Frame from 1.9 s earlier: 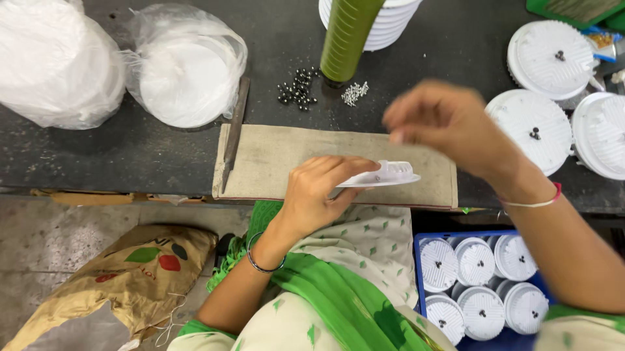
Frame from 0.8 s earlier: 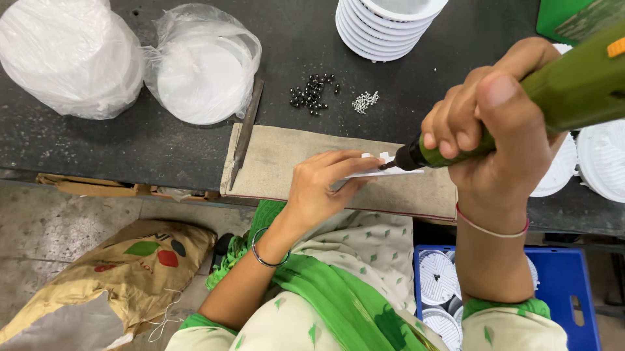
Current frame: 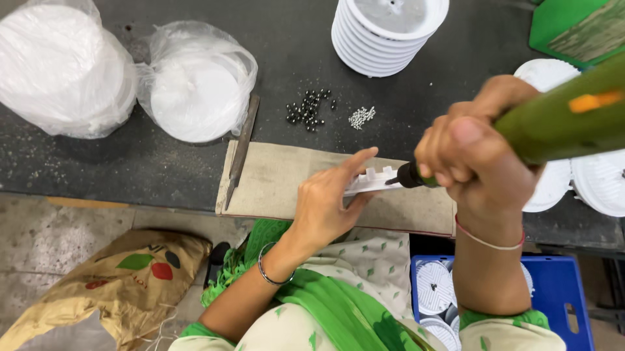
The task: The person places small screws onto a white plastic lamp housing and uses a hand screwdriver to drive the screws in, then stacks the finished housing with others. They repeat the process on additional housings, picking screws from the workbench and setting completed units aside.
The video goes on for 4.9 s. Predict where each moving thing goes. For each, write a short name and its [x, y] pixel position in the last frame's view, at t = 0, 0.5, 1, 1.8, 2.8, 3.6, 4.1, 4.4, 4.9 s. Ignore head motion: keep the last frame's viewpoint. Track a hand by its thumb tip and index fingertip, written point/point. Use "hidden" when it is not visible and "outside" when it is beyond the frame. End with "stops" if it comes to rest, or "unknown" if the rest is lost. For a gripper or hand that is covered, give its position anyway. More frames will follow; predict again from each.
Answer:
white round lamp housing: [373, 181] [378, 203] [354, 182] [355, 224] [375, 216] [375, 213] [372, 226] [369, 227] [364, 224]
green electric screwdriver: [537, 127] [485, 83] [365, 56] stops
small silver screw: hidden hidden hidden hidden hidden [390, 159] [379, 231] [379, 235] [373, 229]
left hand: [372, 192]/[369, 148] [362, 213]/[367, 187] [325, 192]/[304, 167] [342, 231]/[357, 221] [350, 225]/[366, 215] [353, 224]/[365, 209] [355, 234]/[374, 223] [357, 238]/[370, 220] [352, 231]/[365, 214]
right hand: [469, 120]/[482, 135] [449, 96]/[451, 89] [367, 207]/[373, 178] [357, 228]/[363, 197] [361, 131]/[364, 128] [400, 157]/[399, 146] [400, 233]/[393, 223] [393, 241]/[383, 230] [388, 234]/[377, 226]

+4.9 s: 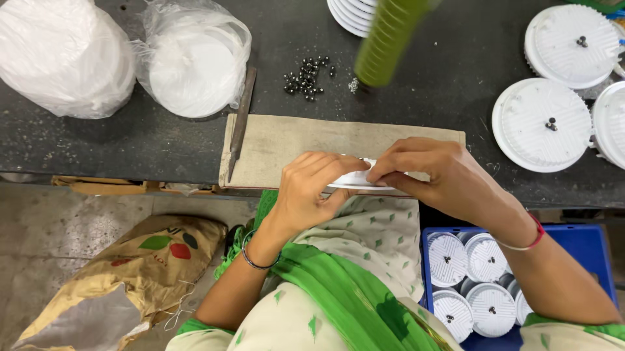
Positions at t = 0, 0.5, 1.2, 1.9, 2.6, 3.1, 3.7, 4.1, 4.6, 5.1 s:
white round lamp housing: hidden [345, 177] [316, 183] [312, 160] [298, 89] [343, 196] [472, 198] [502, 166] [581, 99] outside
green electric screwdriver: [393, 35] [393, 35] outside [516, 80] [503, 70] [524, 46] outside stops
small silver screw: [369, 180] [368, 174] [370, 165] [371, 156] [375, 148] [373, 167] hidden hidden hidden hidden
left hand: [348, 186]/[360, 166] [350, 181]/[358, 159] [358, 173]/[364, 151] [356, 167]/[367, 146] [363, 160]/[355, 114] [359, 176]/[362, 147] [352, 191]/[368, 174] [386, 154]/[382, 129] [361, 203]/[373, 198] [345, 228]/[347, 227]
right hand: [385, 185]/[372, 177] [394, 161]/[383, 148] outside/[397, 4] [470, 65]/[464, 102] [450, 74]/[454, 94] [450, 41]/[457, 72] [428, 133]/[399, 144] [463, 190]/[433, 169] [576, 142]/[561, 132] outside/[617, 99]

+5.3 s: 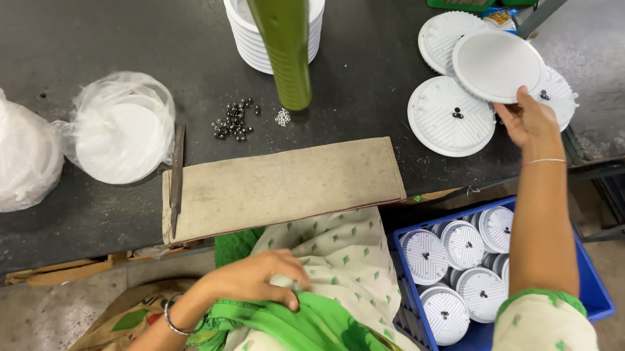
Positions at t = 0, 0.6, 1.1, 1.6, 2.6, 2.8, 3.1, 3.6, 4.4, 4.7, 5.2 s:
white round lamp housing: [499, 65] [458, 84] stops
white round lamp housing: [276, 12] [276, 12] [276, 12] [276, 12] [276, 12] [276, 12] [276, 12] outside [169, 15] [204, 141] [283, 182]
left hand: [296, 294]/[303, 285] [365, 258]/[379, 246] [389, 321]/[407, 312] [326, 271]/[344, 256] [195, 161]/[197, 149] [142, 125]/[146, 111] [190, 95]/[183, 76] [260, 37]/[259, 7] [121, 14]/[132, 22] [144, 153]/[157, 149] [240, 191]/[227, 171]
right hand: [519, 84]/[511, 81] [370, 190]/[365, 184] [332, 147]/[328, 144] [331, 147]/[327, 145] [337, 142]/[333, 140] [338, 142]/[333, 140] [334, 145]/[330, 144] [330, 146]/[326, 144] [334, 146]/[330, 144] [337, 142]/[333, 141] [345, 162]/[341, 159]

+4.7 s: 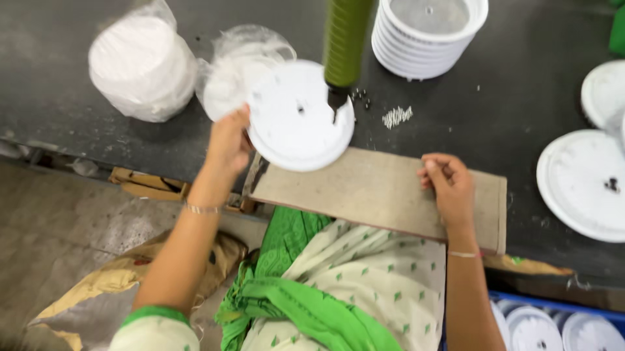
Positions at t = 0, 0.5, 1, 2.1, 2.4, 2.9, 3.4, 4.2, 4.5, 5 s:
white round lamp housing: [300, 114] [360, 181] [364, 180] [361, 179] [361, 179] [362, 179] [362, 179] [354, 179] [352, 179] [364, 179]
left hand: [245, 107]/[257, 108] [314, 174]/[309, 150] [341, 223]/[324, 153] [313, 170]/[305, 153] [313, 171]/[306, 154] [315, 172]/[314, 156] [311, 175]/[314, 154] [307, 175]/[305, 158] [302, 174]/[302, 157] [311, 176]/[314, 156]
right hand: [431, 163]/[426, 160] [433, 186]/[429, 181] [409, 195]/[411, 184] [406, 120]/[397, 108] [419, 112]/[414, 104] [415, 118]/[413, 114] [473, 89]/[465, 84] outside outside [448, 188]/[448, 178]

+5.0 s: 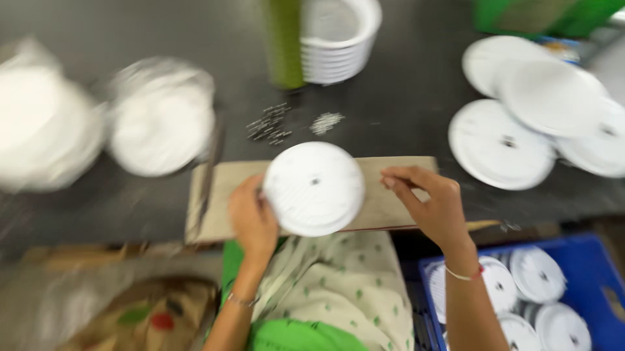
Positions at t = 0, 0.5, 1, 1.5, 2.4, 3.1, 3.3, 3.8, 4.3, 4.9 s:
small black screw: hidden hidden hidden [309, 164] hidden [308, 175] [308, 174] [306, 174] [308, 174] [321, 172]
left hand: [261, 198]/[259, 178] [269, 143]/[266, 134] [293, 111]/[288, 108] [305, 164]/[304, 159] [307, 180]/[309, 174] [302, 181]/[303, 173] [302, 183]/[303, 173] [303, 187]/[301, 174] [298, 187]/[304, 172] [305, 187]/[317, 169]
right hand: [392, 177]/[390, 168] [367, 155]/[364, 150] [368, 158]/[365, 154] [363, 160]/[360, 156] [356, 167]/[352, 163] [496, 169]/[477, 180] [611, 222]/[600, 172] [527, 193]/[608, 184] [399, 164]/[399, 158] [411, 158]/[410, 155]

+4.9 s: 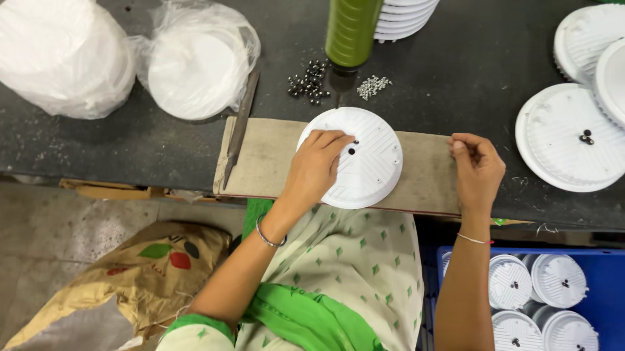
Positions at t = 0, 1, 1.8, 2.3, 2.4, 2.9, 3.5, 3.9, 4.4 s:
green electric screwdriver: [353, 29] [383, 4] [430, 54] [427, 47] [423, 42] [422, 38] [412, 44] [401, 33] [540, 58]
small black screw: hidden hidden [333, 120] [318, 115] [320, 115] [319, 119] [322, 118] [325, 119] [337, 126]
left hand: [335, 156]/[352, 138] [326, 164]/[351, 140] [330, 123]/[327, 122] [315, 119]/[313, 118] [316, 120]/[314, 118] [316, 123]/[314, 122] [317, 123]/[314, 121] [322, 123]/[319, 121] [353, 139]/[351, 135]
right hand: [457, 141]/[456, 137] outside [373, 66]/[381, 80] [368, 72]/[376, 83] [365, 70]/[373, 81] [361, 64]/[372, 76] [353, 70]/[363, 80] [349, 64]/[356, 77] [452, 76]/[463, 90]

